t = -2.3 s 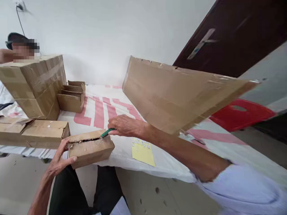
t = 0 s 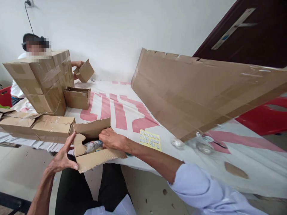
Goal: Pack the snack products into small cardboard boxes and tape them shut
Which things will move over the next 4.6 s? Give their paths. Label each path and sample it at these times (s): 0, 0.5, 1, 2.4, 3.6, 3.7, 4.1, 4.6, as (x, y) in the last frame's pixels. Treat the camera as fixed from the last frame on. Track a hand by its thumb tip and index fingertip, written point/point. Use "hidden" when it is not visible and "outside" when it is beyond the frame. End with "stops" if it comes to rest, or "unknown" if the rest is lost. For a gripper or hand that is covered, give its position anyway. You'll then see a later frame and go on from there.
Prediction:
small cardboard box: (96, 147) (96, 143) (95, 123) (93, 127) (93, 122) (93, 121) (83, 111) (75, 107)
blue snack bag: (94, 146) (94, 142) (99, 113) (83, 104) (79, 101) (80, 101) hidden hidden
left hand: (79, 167)/(75, 131) (87, 154)/(77, 128) (87, 131)/(80, 112) (72, 99)/(71, 108) (77, 98)/(74, 99) (76, 97)/(75, 98) (80, 113)/(79, 111) (88, 114)/(79, 112)
right hand: (104, 144)/(104, 143) (101, 137)/(101, 139) (113, 103)/(112, 108) (94, 101)/(93, 101) (106, 112)/(109, 111) (106, 112)/(108, 111) (94, 108)/(94, 109) (105, 124)/(104, 125)

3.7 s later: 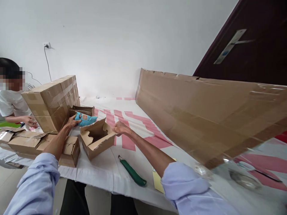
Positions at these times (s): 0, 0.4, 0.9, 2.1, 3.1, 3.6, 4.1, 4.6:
small cardboard box: (98, 140) (88, 129) (80, 125) (89, 109) stops
green utility knife: (133, 172) (133, 172) hidden (132, 164) (126, 174) (126, 174) (126, 174) hidden
small cardboard box: (63, 150) (63, 150) (63, 150) (63, 150) (101, 158) (108, 159) (109, 159) (101, 166)
left hand: (82, 116)/(81, 116) (84, 132)/(84, 130) (93, 132)/(85, 130) (93, 118)/(95, 109) (80, 163)/(78, 136) (87, 179)/(84, 150) (96, 186)/(85, 152) (80, 188)/(75, 167)
right hand: (111, 131)/(113, 129) (99, 126)/(100, 127) (110, 144)/(109, 146) (132, 165)/(130, 162) (119, 152)/(117, 148) (121, 156)/(120, 150) (126, 157)/(124, 152) (114, 161)/(113, 153)

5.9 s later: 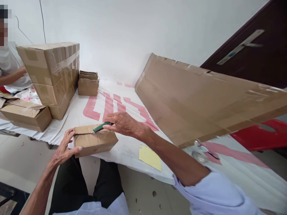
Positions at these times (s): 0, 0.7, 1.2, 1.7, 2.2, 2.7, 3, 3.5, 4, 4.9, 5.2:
green utility knife: (103, 126) (121, 139) (131, 144) stops
small cardboard box: (95, 140) (95, 136) (95, 140) (96, 140) (98, 134) (99, 136) (99, 136) (97, 138) (102, 138) stops
green can: hidden hidden (95, 139) (92, 140) (94, 136) (93, 137) (93, 137) (103, 122) (98, 113) (94, 88) (89, 96)
left hand: (81, 147)/(79, 132) (83, 148)/(77, 122) (85, 150)/(78, 122) (85, 155)/(77, 124) (86, 150)/(78, 121) (85, 149)/(82, 120) (86, 151)/(81, 122) (84, 147)/(80, 119) (93, 115)/(85, 98) (87, 96)/(84, 93) (88, 101)/(86, 101)
right hand: (103, 126)/(107, 127) (124, 135)/(121, 131) (103, 164)/(108, 161) (97, 145)/(94, 135) (98, 142)/(96, 132) (97, 142)/(94, 135) (96, 143)/(93, 136) (108, 129)/(102, 115) (108, 114)/(99, 108) (102, 88)/(96, 83) (95, 91)/(89, 93)

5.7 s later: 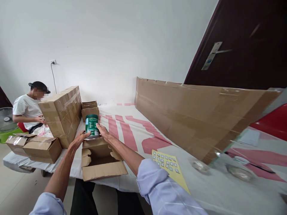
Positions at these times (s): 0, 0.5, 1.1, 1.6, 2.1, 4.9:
green utility knife: (127, 164) (127, 164) (127, 164) (127, 164) (127, 164) (127, 155)
small cardboard box: (102, 159) (102, 159) (102, 159) (105, 153) (107, 142) (92, 119)
green can: (92, 127) (91, 112) (87, 122) (90, 125) (94, 117) hidden
left hand: (91, 131)/(92, 131) (91, 122)/(89, 115) (91, 132)/(86, 122) (94, 131)/(87, 125) (94, 117)/(92, 117) unknown
right hand: (95, 122)/(92, 124) (97, 109)/(92, 105) (100, 136)/(101, 124) (111, 142)/(116, 142) (116, 133)/(123, 135) (131, 164)/(130, 161)

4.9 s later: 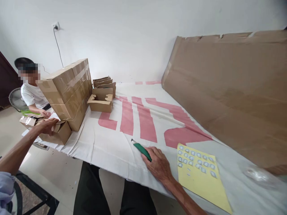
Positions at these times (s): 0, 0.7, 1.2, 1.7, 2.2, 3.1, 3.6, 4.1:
green utility knife: (142, 150) (142, 151) (127, 169) stops
small cardboard box: hidden (102, 144) (108, 145) (115, 144) (117, 144) (120, 147) (119, 144) (103, 141)
small white sticker: hidden hidden hidden (95, 143) (105, 143) (110, 142) (116, 132) (215, 162)
right hand: (143, 153)/(142, 149) (143, 152)/(142, 148) (128, 150)/(128, 135) (135, 155)/(131, 139) (112, 139)/(108, 139) (109, 140)/(108, 139) (118, 128)/(118, 133) (216, 164)/(215, 167)

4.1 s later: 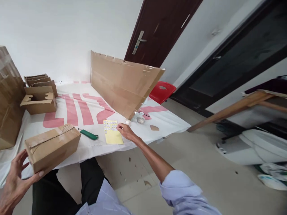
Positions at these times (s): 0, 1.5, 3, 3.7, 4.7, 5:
green utility knife: (89, 134) (89, 134) (86, 135) (60, 141) (66, 136) (86, 127)
small cardboard box: (53, 148) (49, 150) (56, 154) stops
small white sticker: (117, 127) (111, 128) hidden hidden hidden hidden
left hand: (42, 166)/(28, 148) (40, 169)/(23, 154) (38, 171)/(36, 156) (39, 170)/(36, 155) (39, 170)/(36, 156) (40, 172)/(35, 152)
right hand: (118, 128)/(118, 130) (112, 130)/(111, 131) (90, 137)/(91, 137) (62, 140)/(63, 142) (66, 136)/(75, 133) (87, 129)/(88, 130)

